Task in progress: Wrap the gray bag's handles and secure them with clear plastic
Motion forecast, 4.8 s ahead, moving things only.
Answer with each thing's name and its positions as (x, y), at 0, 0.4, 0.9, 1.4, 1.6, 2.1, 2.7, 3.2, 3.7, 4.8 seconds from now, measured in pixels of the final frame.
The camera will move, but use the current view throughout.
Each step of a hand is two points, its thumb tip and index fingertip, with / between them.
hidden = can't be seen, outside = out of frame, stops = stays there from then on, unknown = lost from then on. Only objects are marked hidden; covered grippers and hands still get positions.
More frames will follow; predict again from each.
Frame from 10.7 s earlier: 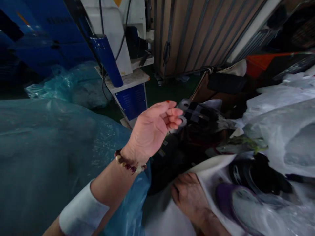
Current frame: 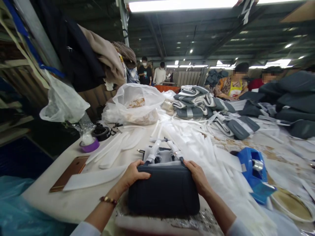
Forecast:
gray bag with wrapped handles: (164, 182) (166, 180) (164, 175) (165, 173) (164, 174) (163, 175) (162, 175) (162, 176) (163, 180) (162, 182)
left hand: (150, 175)/(146, 169) (156, 178)/(154, 158) (172, 189)/(173, 173) (171, 183)/(172, 180) (171, 184)/(169, 180) (176, 191)/(176, 182) (178, 193)/(175, 181) (156, 158)/(153, 155) (152, 151)/(152, 154) (152, 151)/(150, 154)
right hand: (183, 160)/(184, 168) (189, 161)/(182, 166) (187, 171)/(187, 174) (187, 172)/(184, 176) (186, 173)/(181, 174) (188, 177)/(183, 178) (175, 160)/(177, 162) (176, 157)/(175, 161) (177, 157)/(176, 161) (180, 160)/(184, 158)

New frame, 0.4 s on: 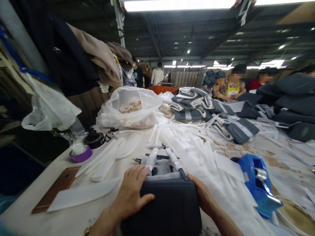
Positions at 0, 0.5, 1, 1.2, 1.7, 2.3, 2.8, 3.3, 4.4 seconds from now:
gray bag with wrapped handles: (164, 197) (162, 189) (162, 187) (162, 188) (160, 189) (160, 189) (160, 192) (161, 194) (160, 197)
left hand: (153, 195)/(150, 170) (171, 206)/(171, 187) (170, 198)/(170, 195) (169, 199)/(167, 195) (175, 208)/(174, 197) (178, 209)/(174, 195) (153, 170)/(150, 166) (149, 161)/(148, 164) (149, 161)/(147, 163)
right hand: (189, 174)/(182, 178) (187, 185)/(186, 187) (186, 186)/(184, 190) (185, 187)/(180, 188) (187, 192)/(182, 192) (173, 172)/(176, 174) (174, 168)/(174, 172) (176, 168)/(174, 171) (179, 171)/(183, 167)

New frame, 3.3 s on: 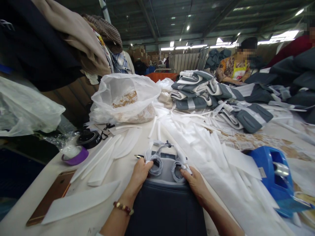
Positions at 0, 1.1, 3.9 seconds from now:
gray bag with wrapped handles: (165, 200) (164, 204) (171, 165)
left hand: (150, 161)/(149, 164) (149, 161)/(148, 163) (167, 154)/(170, 156)
right hand: (181, 170)/(179, 172) (185, 173)/(189, 167) outside

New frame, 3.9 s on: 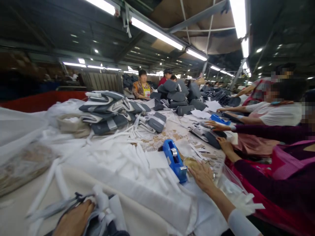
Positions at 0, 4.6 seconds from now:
gray bag with wrapped handles: (96, 222) outside
left hand: (81, 214)/(93, 209) (70, 217)/(82, 211)

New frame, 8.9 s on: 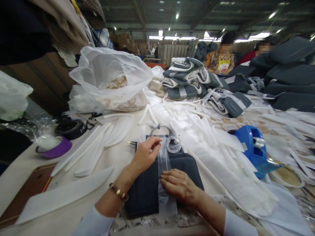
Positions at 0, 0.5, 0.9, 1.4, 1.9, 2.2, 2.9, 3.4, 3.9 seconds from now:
gray bag with wrapped handles: (162, 176) (165, 179) (165, 180) (163, 176) (164, 170) (163, 165) (164, 158) (163, 159) (166, 175)
clear plastic strip: (165, 174) (168, 183) (167, 188) (164, 176) (162, 166) (159, 162) (167, 216) (165, 210) (165, 194)
left hand: (160, 146)/(162, 143) (158, 179)/(169, 170) (160, 177)/(168, 173) (170, 216)/(169, 181) (155, 191)/(169, 171) (157, 184)/(164, 165) (160, 175)/(161, 156) (159, 176)/(163, 158) (164, 198)/(168, 180)
right hand: (165, 187)/(160, 185) (167, 184)/(162, 186) (193, 187)/(193, 175) (190, 181)/(197, 182) (205, 168)/(201, 176) (177, 196)/(175, 183) (170, 223)/(163, 216) (173, 228)/(164, 231) (177, 226)/(168, 226)

